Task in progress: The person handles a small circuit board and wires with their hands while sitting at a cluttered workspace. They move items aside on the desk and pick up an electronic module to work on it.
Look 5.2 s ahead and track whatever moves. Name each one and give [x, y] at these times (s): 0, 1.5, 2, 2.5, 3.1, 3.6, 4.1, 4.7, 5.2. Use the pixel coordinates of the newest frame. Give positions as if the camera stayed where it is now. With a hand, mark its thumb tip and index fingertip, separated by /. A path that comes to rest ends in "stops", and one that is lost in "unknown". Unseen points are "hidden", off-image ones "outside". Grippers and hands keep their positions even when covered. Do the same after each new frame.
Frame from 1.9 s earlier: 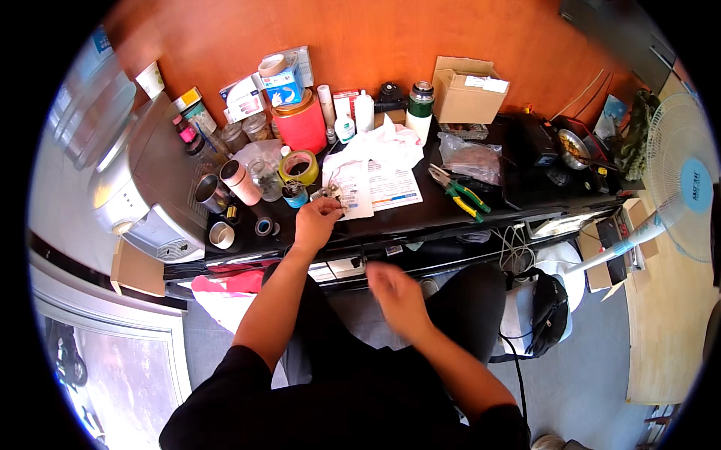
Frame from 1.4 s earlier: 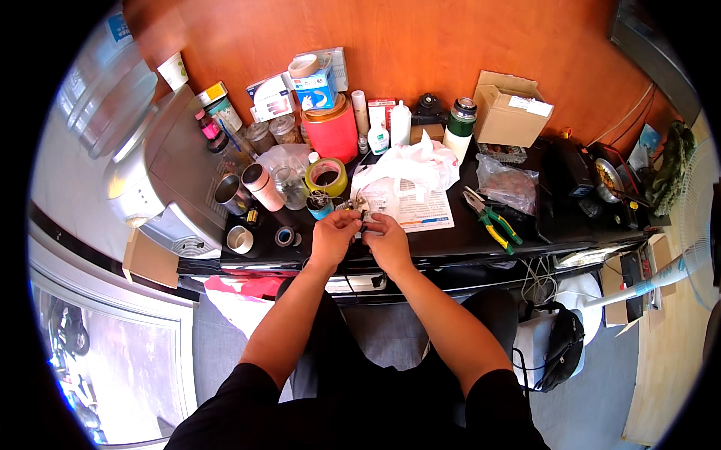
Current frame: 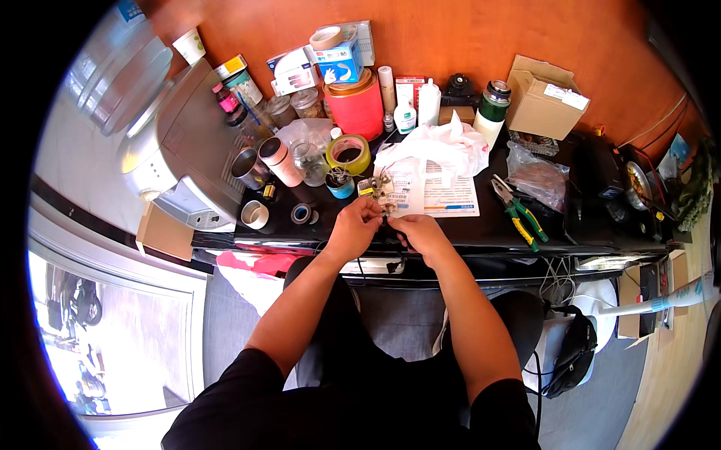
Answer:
left hand: [380, 220]/[379, 210] [377, 213]/[375, 219] [379, 220]/[373, 215] [379, 223]/[380, 216] [379, 224]/[377, 220] [381, 218]/[379, 215] [380, 224]/[377, 221] [374, 211]/[372, 209] [369, 208]/[367, 207]
right hand: [388, 218]/[393, 232] [399, 213]/[397, 205] [383, 211]/[386, 217] [386, 206]/[388, 218] [391, 212]/[390, 204] [392, 215]/[396, 218] [391, 213]/[396, 224] [407, 232]/[420, 223] [545, 397]/[568, 388]

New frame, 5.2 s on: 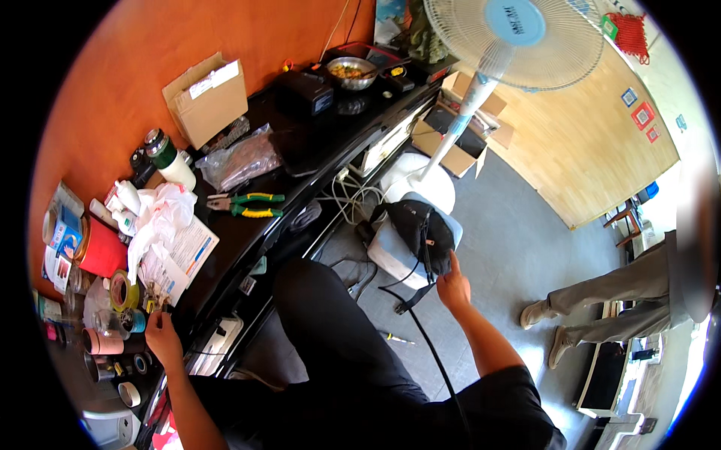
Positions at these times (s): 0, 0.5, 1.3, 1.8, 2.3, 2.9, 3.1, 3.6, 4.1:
left hand: [164, 314]/[164, 314] [165, 311]/[165, 312] [173, 311]/[178, 312] [172, 313]/[179, 318] [171, 316]/[178, 321] [173, 318]/[181, 323] [180, 322]/[165, 321] [175, 320]/[168, 311] [174, 315]/[176, 315]
right hand: [441, 280]/[450, 255] [438, 250]/[443, 234] [214, 352]/[207, 338] [166, 302]/[182, 310] [173, 305]/[183, 314] [172, 310]/[180, 313] [173, 308]/[180, 312] [172, 303]/[178, 306] [171, 299]/[176, 304]

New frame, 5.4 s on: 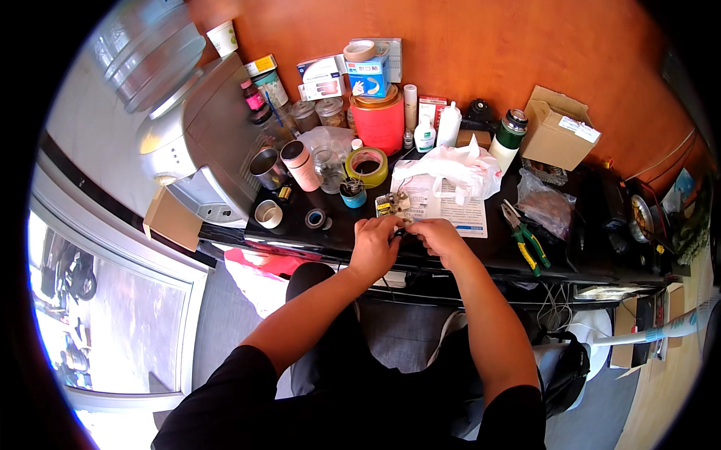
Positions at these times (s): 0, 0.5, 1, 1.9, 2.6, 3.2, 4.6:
left hand: [396, 240]/[399, 226] [397, 237]/[395, 230] [395, 226]/[391, 229] [390, 232]/[379, 218] [398, 234]/[394, 232] [396, 244]/[398, 237] [393, 228]/[390, 229]
right hand: [409, 228]/[410, 233] [414, 212]/[411, 228] [402, 220]/[403, 230] stops

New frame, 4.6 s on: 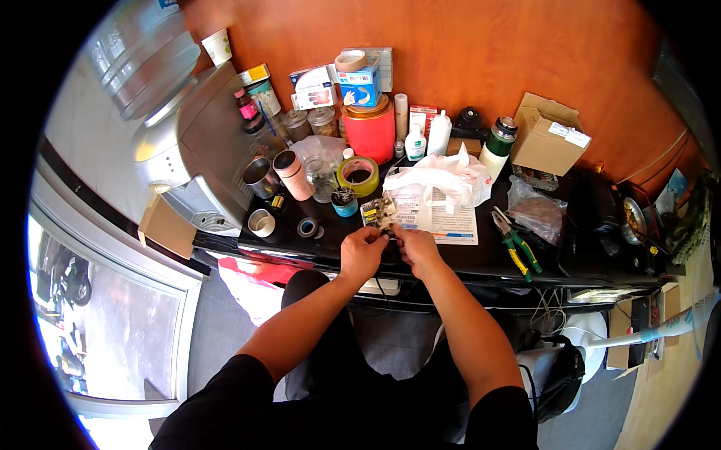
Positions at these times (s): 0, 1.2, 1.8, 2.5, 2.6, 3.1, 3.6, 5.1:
right hand: [394, 225]/[397, 237] [397, 221]/[402, 233] [396, 232]/[400, 245] [399, 229]/[398, 237] [398, 226]/[396, 236] [397, 230]/[400, 243] [390, 233]/[395, 244] [395, 240]/[396, 249]

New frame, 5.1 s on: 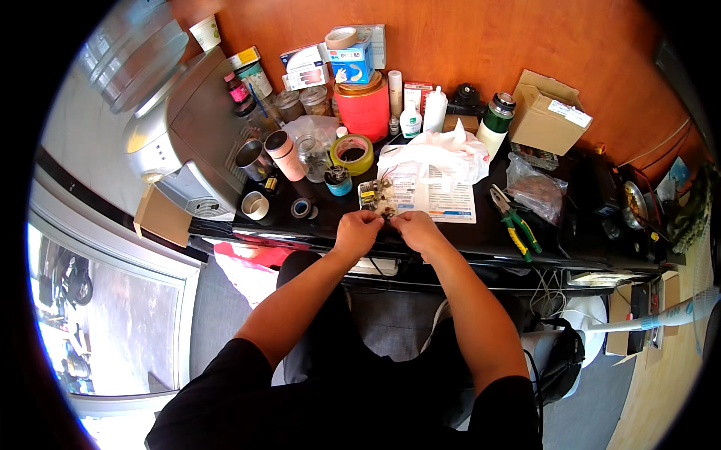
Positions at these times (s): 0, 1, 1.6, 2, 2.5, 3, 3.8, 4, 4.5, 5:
left hand: [381, 220]/[378, 221] [381, 218]/[380, 218] [381, 223]/[380, 219] [382, 224]/[380, 220] [384, 223]/[381, 220] [385, 229]/[377, 221] [384, 238]/[380, 235] [387, 239]/[385, 239] [387, 230]/[390, 231] [394, 230]/[394, 229]
right hand: [390, 219]/[391, 228] [387, 211]/[387, 222] [384, 210]/[386, 222] [389, 209]/[388, 217] [387, 214]/[385, 220] [392, 210]/[393, 223] [389, 213]/[388, 224] [390, 214]/[387, 224] [392, 220]/[392, 229] [403, 204]/[414, 209]

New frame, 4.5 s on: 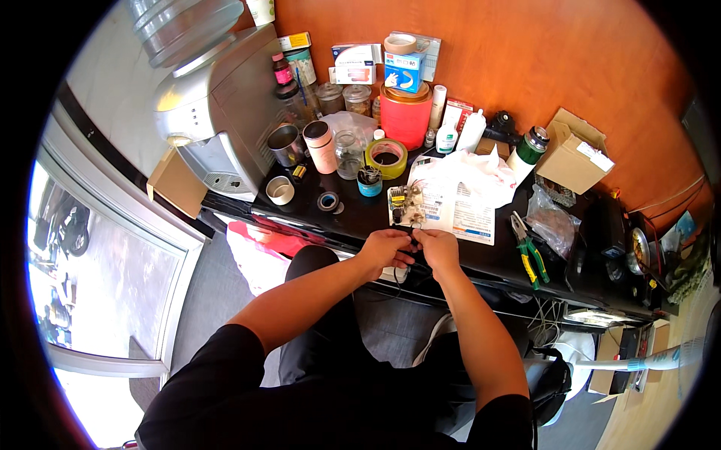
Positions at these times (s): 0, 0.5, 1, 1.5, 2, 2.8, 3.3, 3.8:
small circuit board with attached wires: [407, 207] [408, 208] [408, 209] [413, 208] [446, 240] [452, 260] [445, 261] [437, 278]
pink plastic bag: [260, 252] [260, 252] [260, 252] [260, 252] [261, 255] [268, 260] [282, 273] [284, 290]
left hand: [409, 237]/[411, 239] [416, 239]/[415, 238] [427, 242]/[426, 241] [422, 259]/[421, 249] [278, 280]/[275, 291] [279, 295]/[274, 292] [278, 273]/[277, 273] [284, 277]/[283, 279]
right hand: [415, 229]/[413, 237] [429, 216]/[437, 222] [427, 211]/[425, 214] [436, 207]/[430, 207] [467, 228]/[459, 228] [472, 243]/[466, 247] [466, 243]/[460, 250] [456, 254]/[454, 265]

